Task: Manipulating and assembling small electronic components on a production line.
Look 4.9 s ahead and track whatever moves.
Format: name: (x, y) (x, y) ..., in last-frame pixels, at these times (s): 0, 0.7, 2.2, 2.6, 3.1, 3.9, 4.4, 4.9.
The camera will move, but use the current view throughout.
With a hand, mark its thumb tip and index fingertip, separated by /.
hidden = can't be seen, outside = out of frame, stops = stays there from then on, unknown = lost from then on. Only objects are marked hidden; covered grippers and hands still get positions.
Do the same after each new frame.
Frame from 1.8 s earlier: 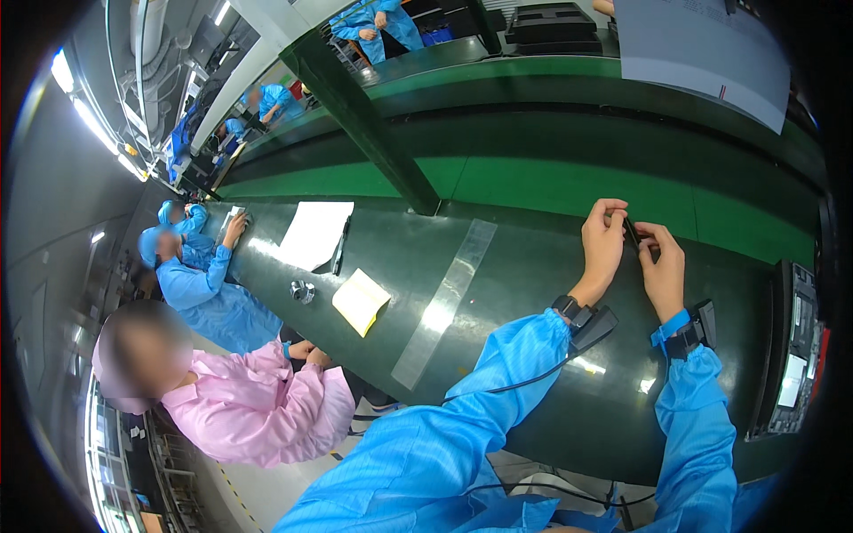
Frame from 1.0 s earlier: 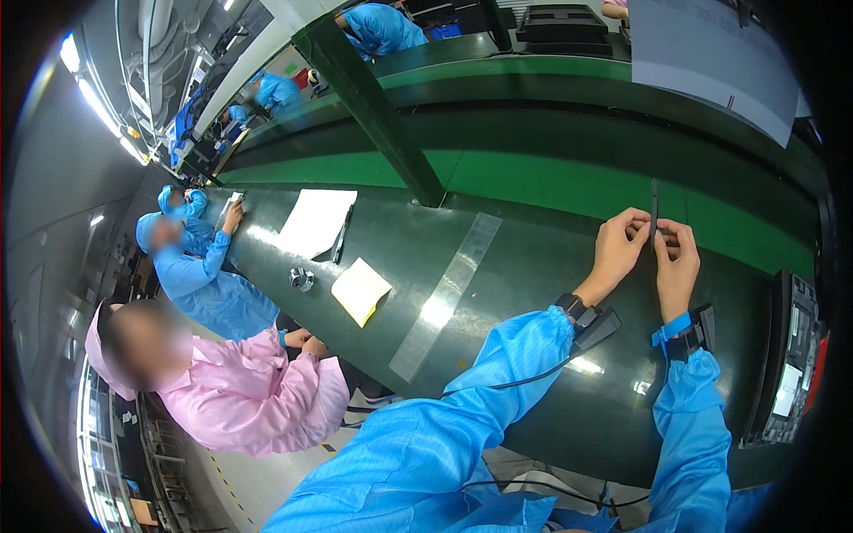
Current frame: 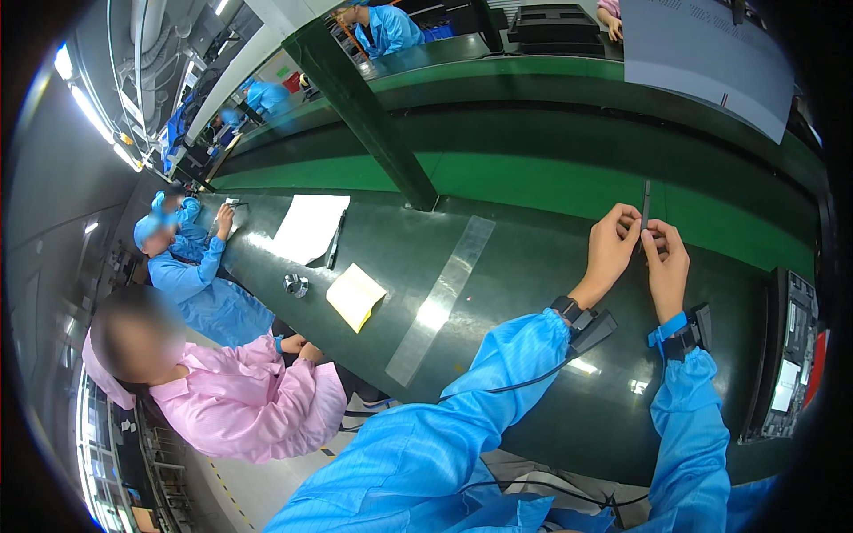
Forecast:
right hand: (647, 233)/(648, 225) (643, 240)/(647, 222) (644, 240)/(649, 221) (644, 240)/(649, 221) (644, 241)/(649, 219) (658, 226)/(649, 218) (644, 233)/(652, 214) (636, 247)/(643, 229)

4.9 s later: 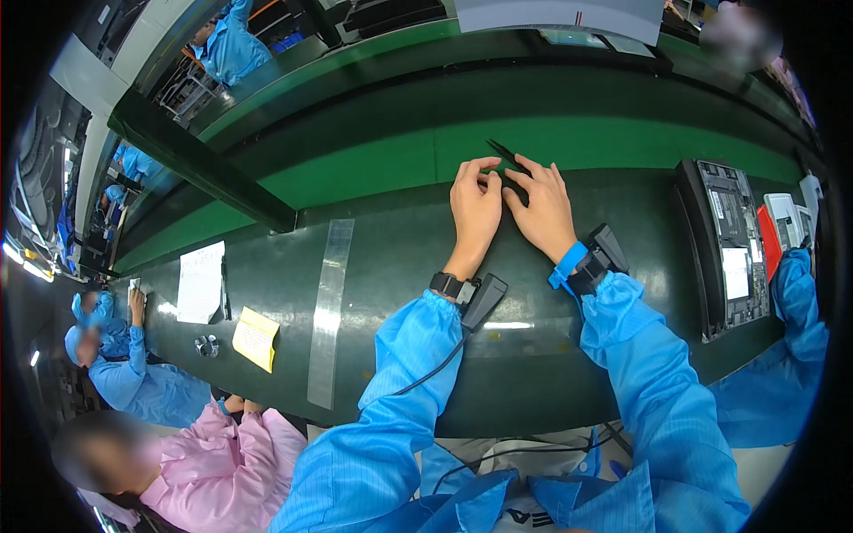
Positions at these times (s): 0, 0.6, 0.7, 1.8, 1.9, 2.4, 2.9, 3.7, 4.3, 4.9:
black tweezers: (510, 157) (529, 152) (530, 152) (622, 133) (624, 131) (624, 131) (624, 131) (624, 131) (584, 126) (586, 123)
left hand: (492, 173)/(493, 161) (492, 173)/(495, 164) (491, 173)/(496, 164) (486, 178)/(491, 177) (487, 176)/(491, 174) (474, 180)/(479, 176) (478, 178)/(483, 177) (497, 177)/(501, 174) (502, 176)/(506, 177) (507, 170)/(508, 168)
right hand: (509, 192)/(512, 172) (505, 196)/(504, 174) (503, 200)/(500, 179) (590, 151)/(612, 135) (593, 154)/(613, 139) (576, 156)/(593, 143) (570, 158)/(584, 149) (598, 154)/(624, 126) (589, 146)/(589, 132) (603, 133)/(602, 125)

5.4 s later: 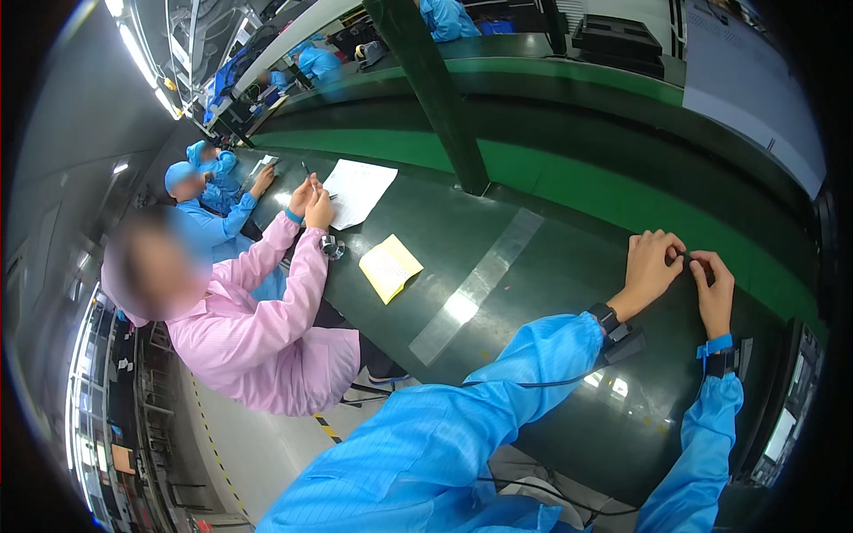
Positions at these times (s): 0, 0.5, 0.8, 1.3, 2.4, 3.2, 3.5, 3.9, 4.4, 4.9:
black tweezers: (692, 257) (687, 254) (679, 247) (676, 239) (675, 240) (679, 240) (677, 241) (682, 231) (696, 230) (694, 231)
left hand: (680, 258)/(678, 250) (683, 262)/(681, 248) (676, 258)/(675, 233) (676, 245)/(655, 200) (674, 237)/(669, 224) (689, 257)/(685, 241) (688, 260)/(683, 246) (684, 249)/(677, 233) (688, 252)/(686, 232) (686, 253)/(684, 234)
right hand: (694, 263)/(695, 256) (690, 266)/(695, 252) (684, 269)/(688, 252) (687, 267)/(692, 248) (693, 259)/(692, 259) (690, 263)/(691, 267) (689, 265)/(691, 268) (684, 263)/(686, 262) (683, 272)/(689, 261) (680, 275)/(687, 265)

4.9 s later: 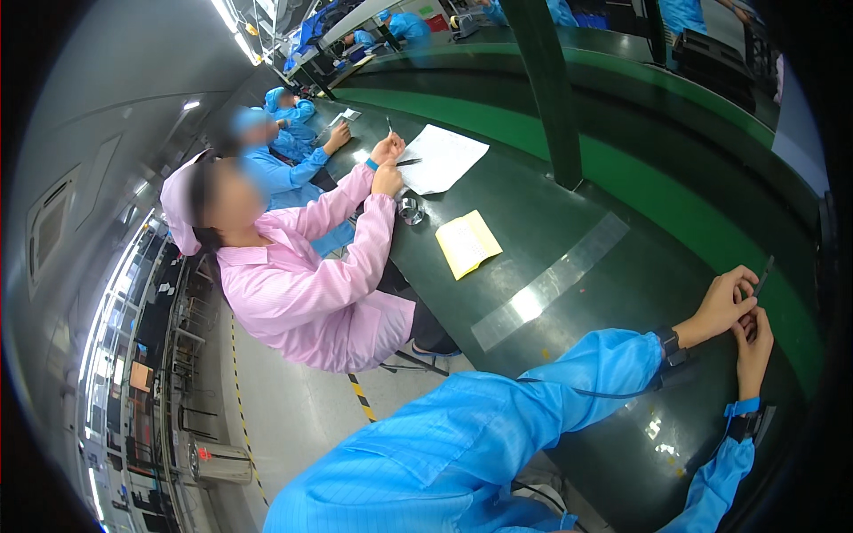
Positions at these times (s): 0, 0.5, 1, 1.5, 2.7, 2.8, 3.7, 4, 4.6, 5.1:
black tweezers: (761, 281) (760, 286) (760, 288) (756, 285) (756, 292) (755, 291) (763, 299) (760, 288) stops
left hand: (749, 301)/(752, 281) (748, 293)/(752, 281) (747, 295)/(754, 281) (740, 302)/(751, 278) (745, 302)/(749, 294) stops
right hand: (737, 321)/(746, 313) (736, 320)/(745, 316) (736, 322)/(747, 318) (735, 319)/(744, 312) (741, 318)/(767, 283) stops

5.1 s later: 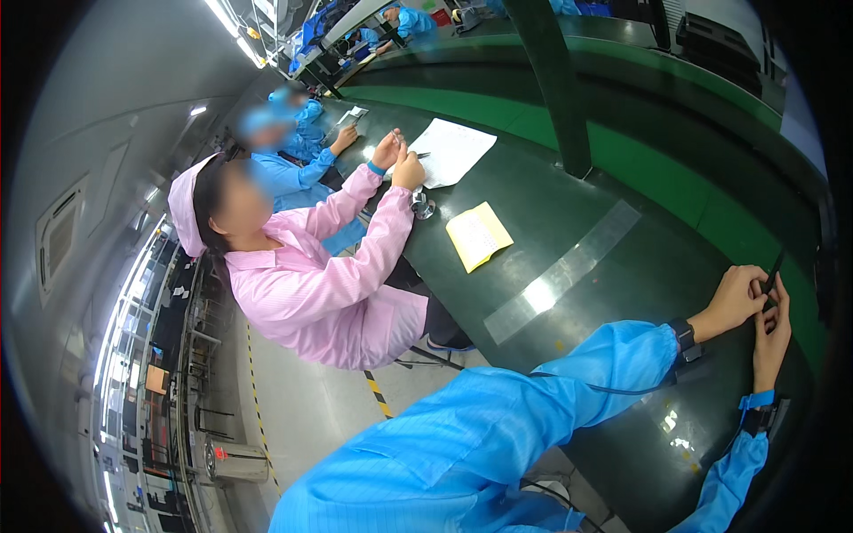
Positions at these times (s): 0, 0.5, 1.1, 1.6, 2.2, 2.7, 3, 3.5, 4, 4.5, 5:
black tweezers: (772, 274) (767, 265) (772, 276) (772, 292) (776, 287) (777, 285) (780, 283) (782, 287) stops
left hand: (761, 296)/(761, 286) (763, 286)/(763, 274) (766, 295)/(763, 286) (767, 301)/(762, 298) (764, 306)/(756, 305) (768, 297)/(765, 293) stops

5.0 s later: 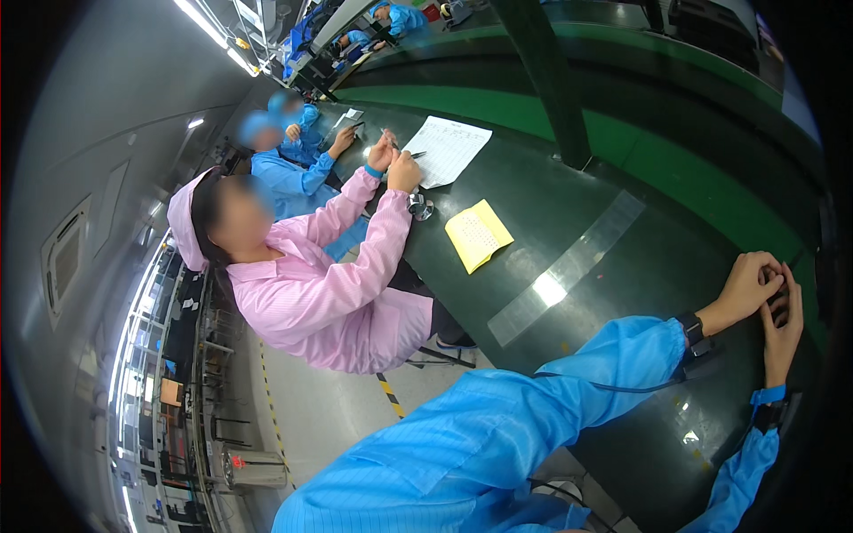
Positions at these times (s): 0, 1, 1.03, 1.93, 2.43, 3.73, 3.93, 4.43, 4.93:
black tweezers: (789, 280) (789, 270) (789, 270) (789, 268) (795, 275) (788, 258) (785, 254) (785, 268) (789, 260)

